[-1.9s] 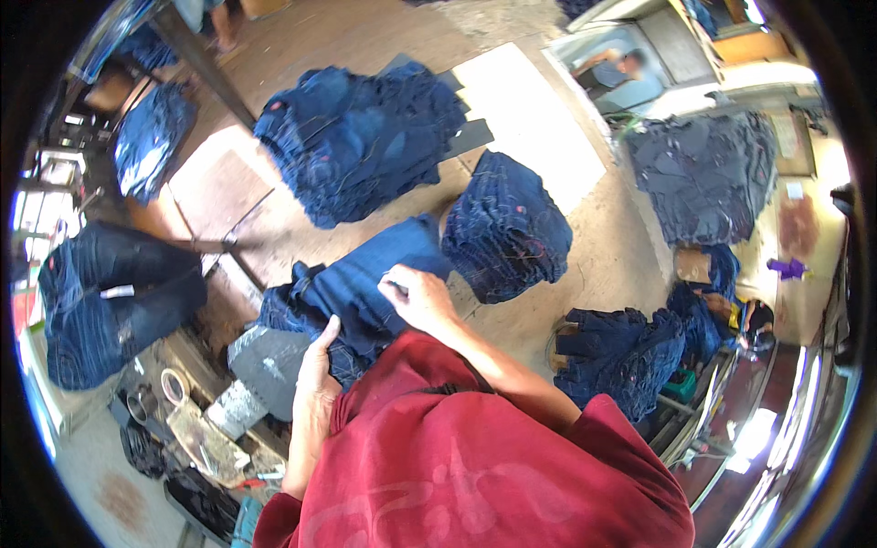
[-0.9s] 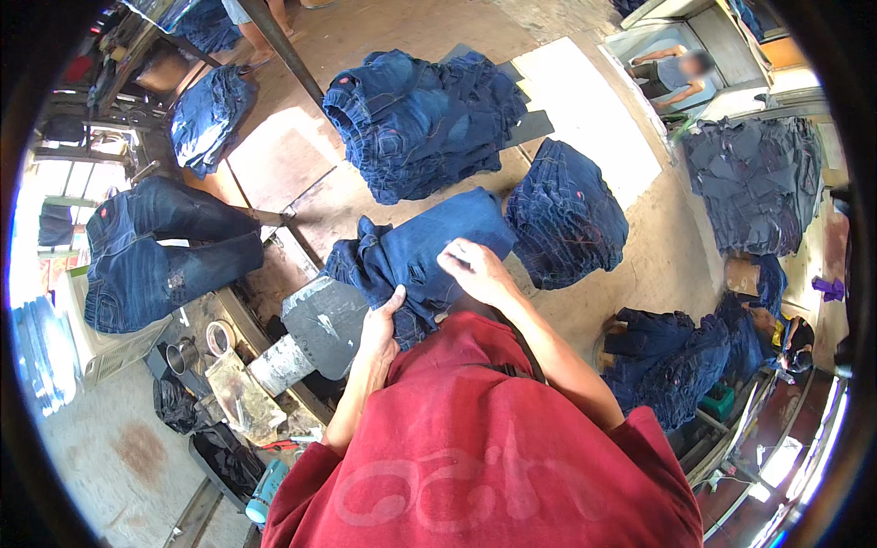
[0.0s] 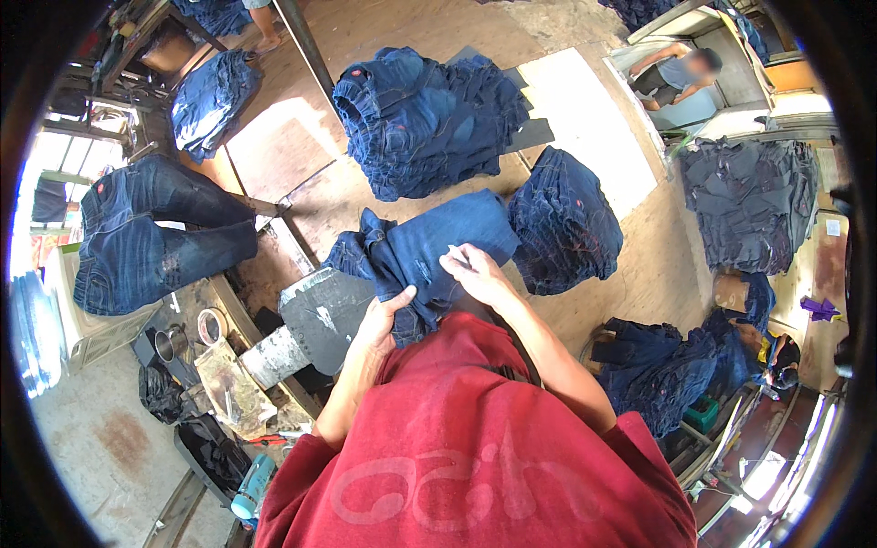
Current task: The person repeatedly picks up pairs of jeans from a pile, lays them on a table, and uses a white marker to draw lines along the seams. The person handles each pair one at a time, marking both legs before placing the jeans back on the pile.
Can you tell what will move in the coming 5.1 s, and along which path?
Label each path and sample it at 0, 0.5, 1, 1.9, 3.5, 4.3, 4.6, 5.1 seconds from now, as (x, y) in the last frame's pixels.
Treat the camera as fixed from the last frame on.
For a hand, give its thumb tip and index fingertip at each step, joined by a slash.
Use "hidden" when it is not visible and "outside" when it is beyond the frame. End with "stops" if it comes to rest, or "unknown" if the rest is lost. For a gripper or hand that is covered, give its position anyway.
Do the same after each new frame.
blue jeans with elastic waist: (422, 251) (427, 253) (427, 253) (590, 144) (416, 123) stops
blue jeans with elastic waist: (566, 219) (566, 219) (566, 219) (566, 219) (535, 209) (435, 251) (488, 221) (432, 252)
white marker tool: (459, 256) (431, 294) (421, 308) (718, 146) (482, 273) (568, 213) (677, 178) (350, 293)
left hand: (415, 290)/(417, 279) (419, 309)/(423, 289) (417, 312)/(420, 294) (516, 126)/(515, 117) (439, 214)/(448, 211) (282, 303)/(275, 308) (506, 271)/(501, 228) (531, 265)/(526, 234)
right hand: (446, 258)/(451, 260) (438, 302)/(444, 299) (440, 311)/(441, 303) (711, 129)/(699, 126) (462, 301)/(484, 264) (576, 182)/(567, 181) (653, 155)/(662, 172) (369, 285)/(365, 280)

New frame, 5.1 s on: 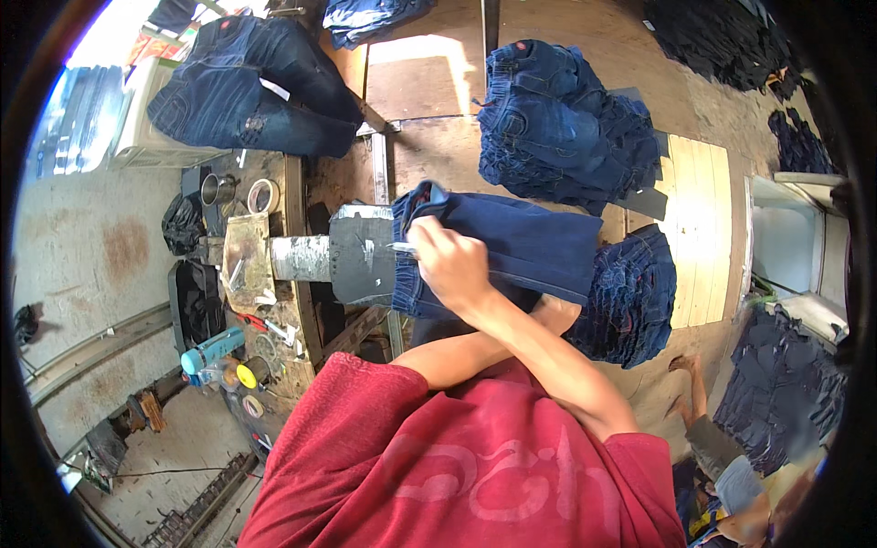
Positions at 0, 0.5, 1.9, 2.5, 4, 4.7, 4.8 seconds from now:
blue jeans with elastic waist: (500, 253) (570, 257) (469, 248) (472, 249) (478, 249) stops
white marker tool: (404, 247) (753, 269) (497, 239) (498, 242) (503, 248) (505, 244) (502, 255)
left hand: (576, 320)/(590, 291) (560, 313)/(573, 271) (552, 216)/(520, 206) (550, 208)/(520, 206) stops
right hand: (425, 250)/(425, 243) (710, 227)/(724, 262) (495, 245)/(498, 238) (494, 255)/(498, 245) (500, 258)/(502, 251) (503, 252)/(503, 251) (502, 260)/(502, 259)

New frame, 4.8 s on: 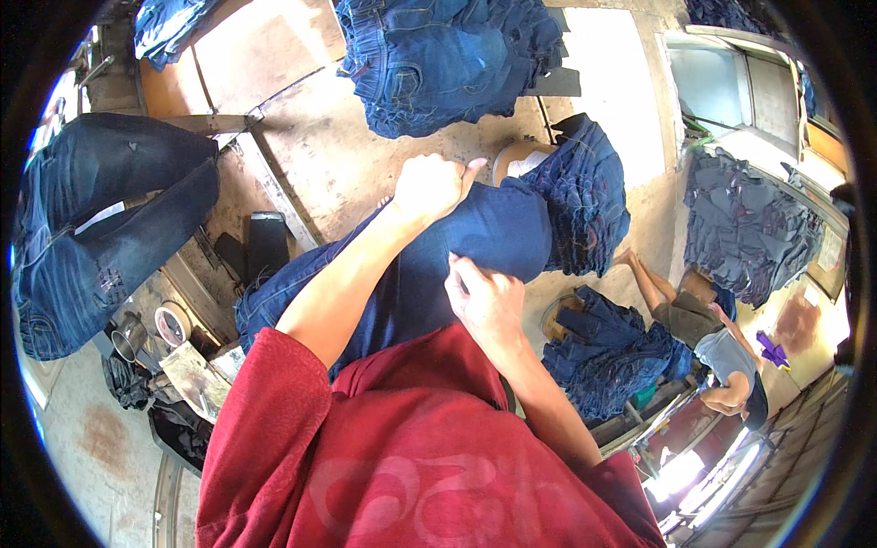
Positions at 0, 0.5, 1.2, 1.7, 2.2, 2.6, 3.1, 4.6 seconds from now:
blue jeans with elastic waist: (425, 267) (426, 266) (418, 272) (414, 268) (398, 277) (398, 273) (403, 265) (406, 258)
white marker tool: (454, 260) (457, 263) (571, 265) (589, 206) (366, 287) (363, 286) (364, 280) (370, 269)
left hand: (480, 170)/(449, 182) (480, 167)/(448, 182) (420, 189)/(380, 187) (363, 253)/(343, 237) (362, 259)/(341, 241) (360, 255)/(355, 239) stops
right hand: (456, 266)/(456, 266) (460, 266)/(458, 267) (556, 248)/(551, 259) (575, 191)/(577, 200) (373, 298)/(371, 287) (364, 289)/(364, 285) (365, 285)/(366, 285) (369, 279)/(371, 283)

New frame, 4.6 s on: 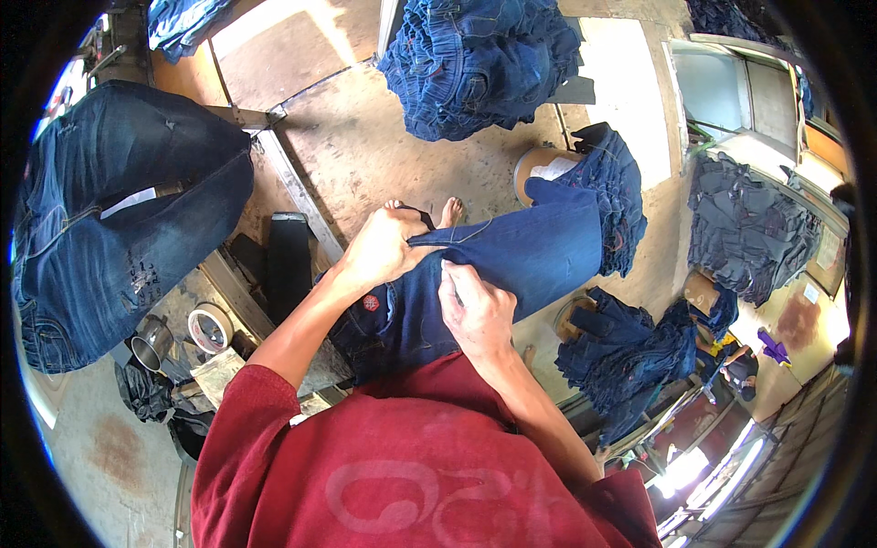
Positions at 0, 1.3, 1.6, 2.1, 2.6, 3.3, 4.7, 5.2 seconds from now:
blue jeans with elastic waist: (480, 258) (475, 269) (475, 267) (475, 266) (474, 266) (475, 265) (462, 281) (472, 296)
white marker tool: (447, 267) (448, 290) (447, 283) (451, 288) (453, 284) (458, 286) (564, 286) (556, 304)
left hand: (428, 250)/(424, 234) (432, 242)/(425, 227) (433, 238)/(426, 226) (433, 239)/(429, 224) (433, 237)/(427, 225) (433, 239)/(427, 226) (417, 347)/(387, 325) (434, 363)/(444, 342)
right hand: (445, 278)/(448, 281) (448, 294)/(450, 295) (447, 293)/(451, 293) (451, 291)/(452, 292) (453, 291)/(457, 293) (458, 289)/(459, 290) (559, 284)/(555, 273) (552, 307)/(550, 292)

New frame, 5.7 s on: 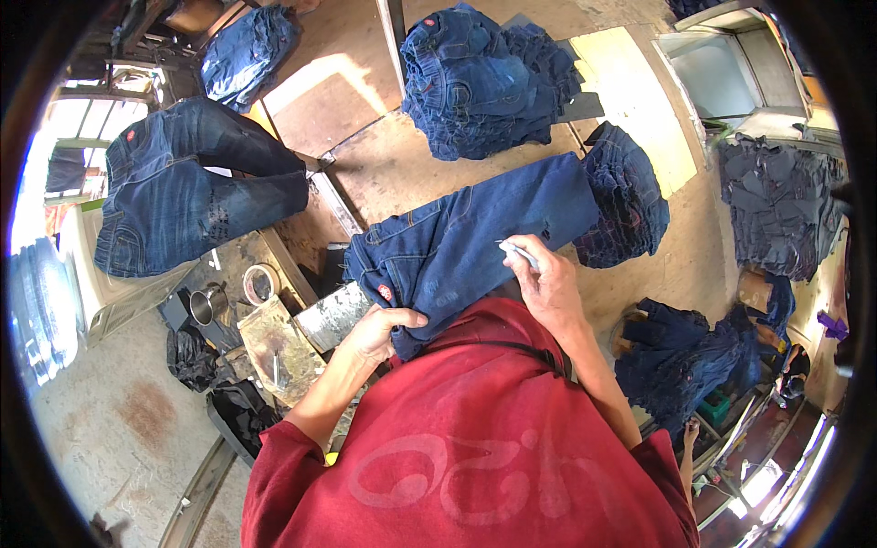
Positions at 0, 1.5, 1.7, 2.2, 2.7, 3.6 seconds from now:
blue jeans with elastic waist: (463, 247) (463, 240) (463, 240) (464, 244) (465, 239) (489, 224)
white marker tool: (519, 252) (441, 297) (491, 273) (452, 317) (460, 309) (556, 188)
left hand: (417, 323)/(431, 297) (412, 326)/(416, 297) (409, 327)/(417, 301) (403, 334)/(412, 307) (403, 331)/(414, 293) (433, 212)/(430, 223)
right hand: (512, 253)/(507, 243) (445, 290)/(459, 292) (481, 272)/(495, 279) (459, 309)/(475, 313) (462, 307)/(470, 299) (557, 185)/(549, 194)

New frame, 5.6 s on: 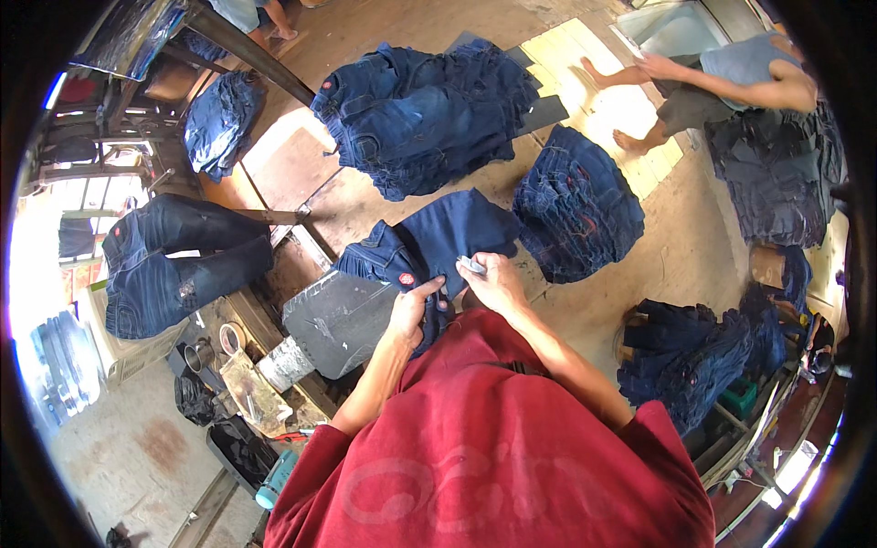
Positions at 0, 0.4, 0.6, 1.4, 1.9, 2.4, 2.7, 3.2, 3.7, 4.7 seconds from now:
blue jeans with elastic waist: (432, 247) (431, 246) (432, 250) (431, 249) (429, 253) (432, 251) (420, 264) (442, 247) (404, 270) (386, 280)
white marker tool: (471, 264) (476, 269) (477, 268) (477, 267) (449, 287) (442, 289) (514, 249) (568, 166) (528, 200) (474, 257)
left hand: (434, 282)/(443, 285) (439, 285)/(442, 283) (436, 285)/(438, 285) (436, 297)/(439, 290) (435, 312)/(443, 293) (436, 310)/(444, 291) (380, 309)/(379, 298) (379, 343)/(383, 328) (279, 337)/(275, 328) (441, 249)/(444, 260)
right hand: (461, 266)/(474, 276) (462, 269)/(472, 278) (461, 271)/(471, 278) (467, 274)/(479, 264) (450, 307)/(453, 296) (450, 302)/(456, 298) (508, 258)/(516, 254) (551, 160)/(562, 178) (514, 202)/(529, 213) (463, 247)/(468, 244)

